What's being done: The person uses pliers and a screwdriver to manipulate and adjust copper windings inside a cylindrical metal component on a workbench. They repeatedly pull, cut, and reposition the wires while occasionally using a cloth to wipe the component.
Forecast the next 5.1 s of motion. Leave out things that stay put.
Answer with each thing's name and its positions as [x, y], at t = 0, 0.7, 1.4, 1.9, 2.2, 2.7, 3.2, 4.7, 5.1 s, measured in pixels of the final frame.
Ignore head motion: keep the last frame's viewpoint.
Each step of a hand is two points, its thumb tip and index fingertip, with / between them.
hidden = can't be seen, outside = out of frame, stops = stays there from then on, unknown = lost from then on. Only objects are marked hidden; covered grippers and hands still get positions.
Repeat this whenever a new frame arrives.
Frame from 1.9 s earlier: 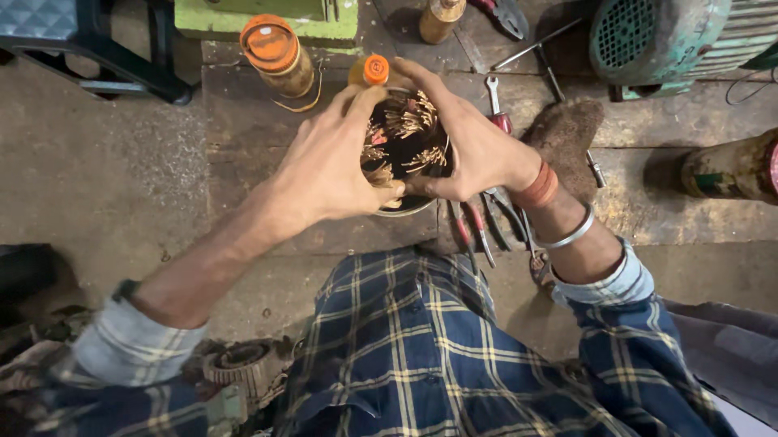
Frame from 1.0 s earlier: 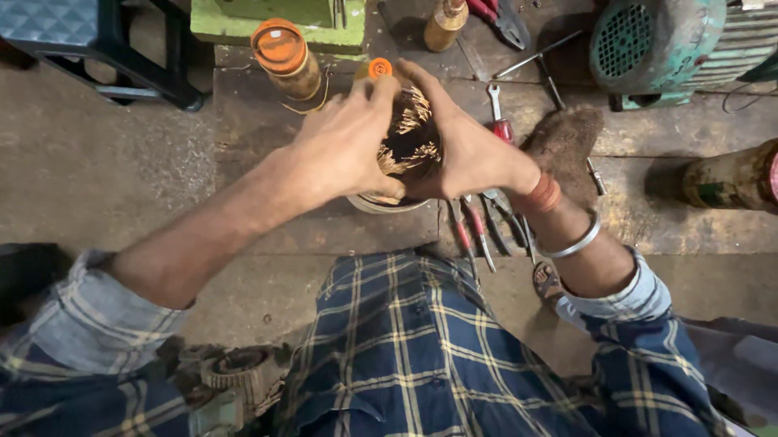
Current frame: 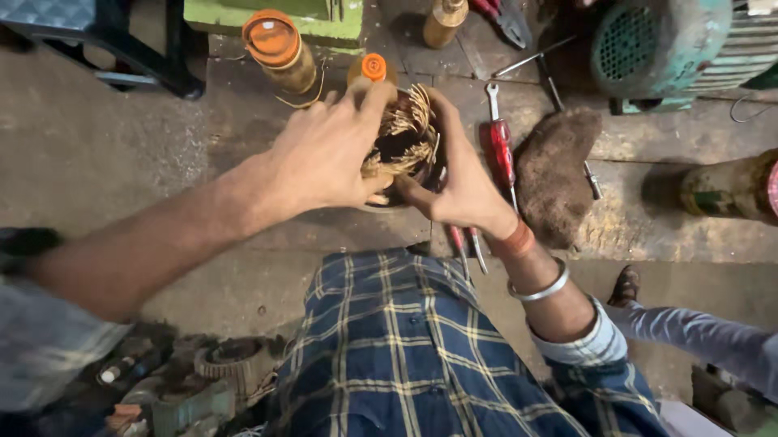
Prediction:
red-handled cutting pliers with bare metal ends: [463, 239] [463, 239] [463, 239] [464, 218] [494, 226] [484, 209] [448, 171] [517, 211] [523, 221]
left hand: [381, 178]/[382, 94] [388, 171]/[384, 79] [389, 178]/[392, 93] [388, 184]/[390, 91] [384, 187]/[396, 94] [386, 179]/[394, 81] [371, 175]/[388, 53] [402, 191]/[411, 107] [387, 177]/[374, 154]
right hand: [406, 184]/[423, 88] [396, 159]/[412, 57] [410, 133]/[433, 35] [459, 254]/[467, 234] [500, 238]/[510, 235] [659, 222]/[568, 236] [611, 413]/[512, 341] [721, 405]/[639, 369] [644, 297]/[594, 300]

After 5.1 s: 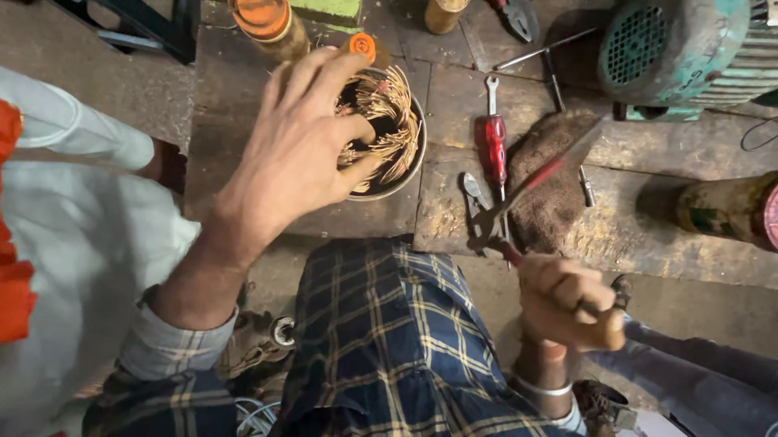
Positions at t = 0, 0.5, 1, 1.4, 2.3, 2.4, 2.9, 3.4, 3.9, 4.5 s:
cylindrical motor stator with copper windings: [377, 134] [382, 147] [362, 149] [369, 148] [377, 152] [376, 151] [333, 130] stops
red-handled cutting pliers with bare metal ends: [508, 221] [506, 221] [479, 205] [506, 228] [414, 154] [405, 156] [403, 174] [414, 223] [408, 216] [404, 185]
left hand: [371, 164]/[359, 140] [377, 153]/[389, 136] [407, 159]/[424, 108] [419, 139]/[416, 120] [426, 148]/[429, 113] [418, 148]/[425, 116] [425, 224]/[444, 71] [465, 235]/[400, 92] [472, 179]/[398, 83] [445, 166]/[372, 38]
right hand: [618, 310]/[570, 307] [580, 309]/[546, 305] [552, 295]/[524, 292] [640, 408]/[598, 381] [522, 380]/[454, 319] [489, 382]/[433, 318] [449, 378]/[411, 311] [455, 319]/[589, 64] [406, 276]/[507, 69] [391, 229]/[393, 101]

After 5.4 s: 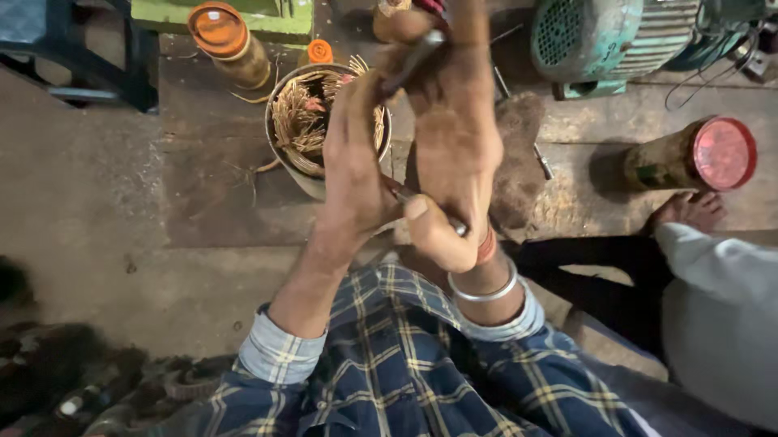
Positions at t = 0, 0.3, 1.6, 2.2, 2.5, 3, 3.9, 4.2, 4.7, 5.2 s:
red-handled cutting pliers with bare metal ends: [401, 152] [384, 165] [325, 55] [334, 112] [323, 39] [346, 28] [363, 69] [358, 134] [352, 218] [342, 220]
left hand: [439, 178]/[367, 73] [430, 167]/[344, 81] [390, 105]/[332, 10] [360, 103]/[328, 28] [363, 85]/outside [401, 98]/[344, 3] [411, 103]/[362, 20] [376, 105]/[353, 67] [373, 215]/[369, 206] [345, 248]/[358, 224]
right hand: [407, 216]/[458, 24] [374, 307]/[398, 20] [337, 93]/outside [272, 196]/outside [299, 108]/outside [334, 80]/outside [377, 64]/outside [333, 90]/[343, 62] [398, 312]/[361, 303] [377, 287]/[341, 262]

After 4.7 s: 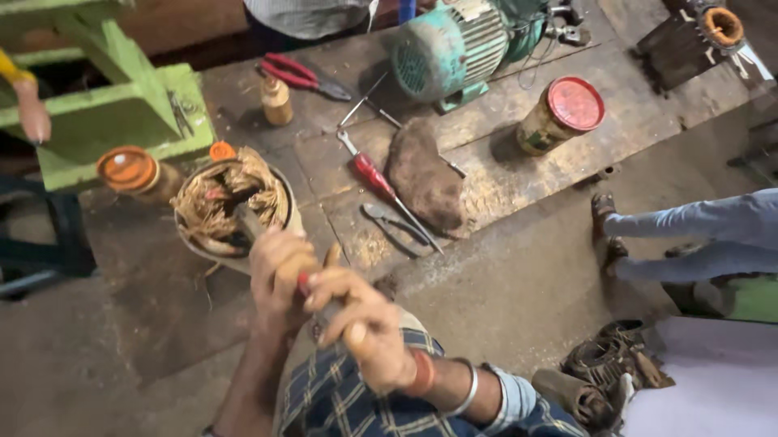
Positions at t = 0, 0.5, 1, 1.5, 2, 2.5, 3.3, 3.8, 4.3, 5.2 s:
cylindrical motor stator with copper windings: [233, 209] [233, 209] [241, 205] [256, 216] [250, 216] [249, 217] [271, 211] [255, 207] [243, 214] [250, 216]
red-handled cutting pliers with bare metal ends: [292, 273] [274, 282] [260, 273] [368, 239] [350, 235] [345, 230] [329, 227] [296, 228] stops
left hand: [315, 266]/[308, 260] [305, 306]/[304, 278] [232, 261]/[210, 168] [257, 255]/[239, 161] [223, 227]/[236, 161] [244, 264]/[237, 168] [244, 243]/[243, 164] [235, 226]/[200, 174] [224, 216]/[213, 174] [228, 227]/[199, 217]
right hand: [354, 331]/[326, 342] [343, 326]/[305, 320] [268, 330]/[284, 318] [331, 272]/[344, 266] [367, 270]/[368, 240] [365, 269]/[365, 222] [342, 241]/[345, 217] [253, 268]/[268, 243] [252, 277]/[267, 246] [268, 278]/[282, 250]

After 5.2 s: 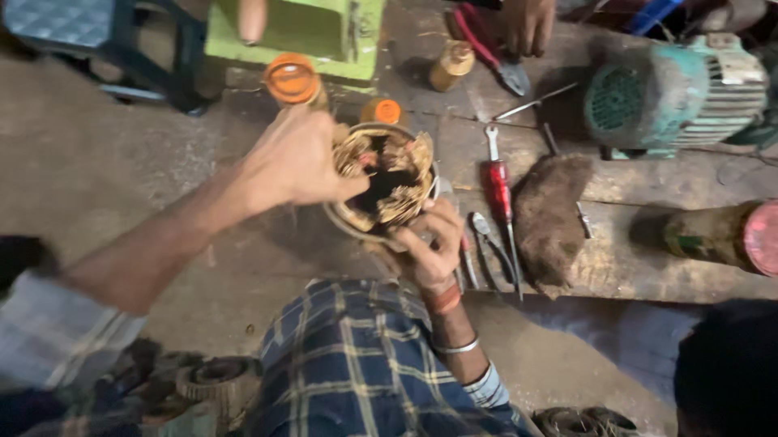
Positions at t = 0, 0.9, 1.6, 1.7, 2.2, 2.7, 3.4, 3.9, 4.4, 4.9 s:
cylindrical motor stator with copper windings: [383, 182] [386, 185] [372, 184] [371, 187] [386, 188] [379, 183] [382, 182] [378, 188] [389, 182] [402, 192]
left hand: [361, 186]/[337, 158] [383, 193]/[357, 125] [365, 191]/[355, 142] [369, 191]/[359, 139] [371, 202]/[360, 146] [376, 192]/[360, 137] [382, 192]/[365, 137] [374, 192]/[359, 139] [390, 213]/[351, 81] [365, 215]/[400, 107]
right hand: [366, 245]/[396, 232] [398, 208]/[382, 93] [384, 199]/[389, 97] [397, 199]/[395, 97] [409, 186]/[421, 85] [384, 214]/[418, 121] [387, 217]/[438, 116] [409, 206]/[386, 117] [404, 212]/[451, 112] [385, 207]/[435, 137]

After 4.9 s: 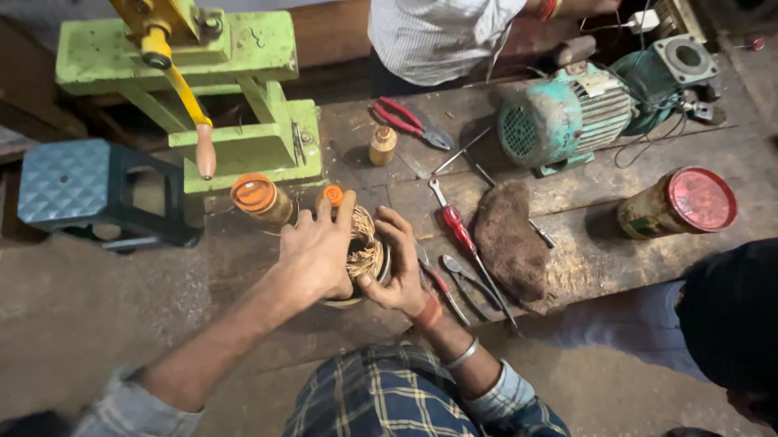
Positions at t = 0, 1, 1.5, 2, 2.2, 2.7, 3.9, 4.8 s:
red-handled screwdriver: [466, 243] [466, 243] [466, 243] [466, 243] [461, 239] [566, 267] [435, 397] [453, 242]
left hand: [340, 287]/[344, 191] [342, 286]/[354, 193] [332, 266]/[352, 201] [342, 253]/[360, 204] [343, 265]/[359, 205] [346, 264]/[351, 207] [349, 262]/[355, 207] [347, 266]/[345, 212]
right hand: [347, 273]/[371, 206] [397, 272]/[392, 215] [435, 313]/[437, 295] [431, 325]/[437, 303] [457, 247]/[465, 233] [530, 242]/[562, 206] outside/[441, 422] [442, 235]/[447, 216]

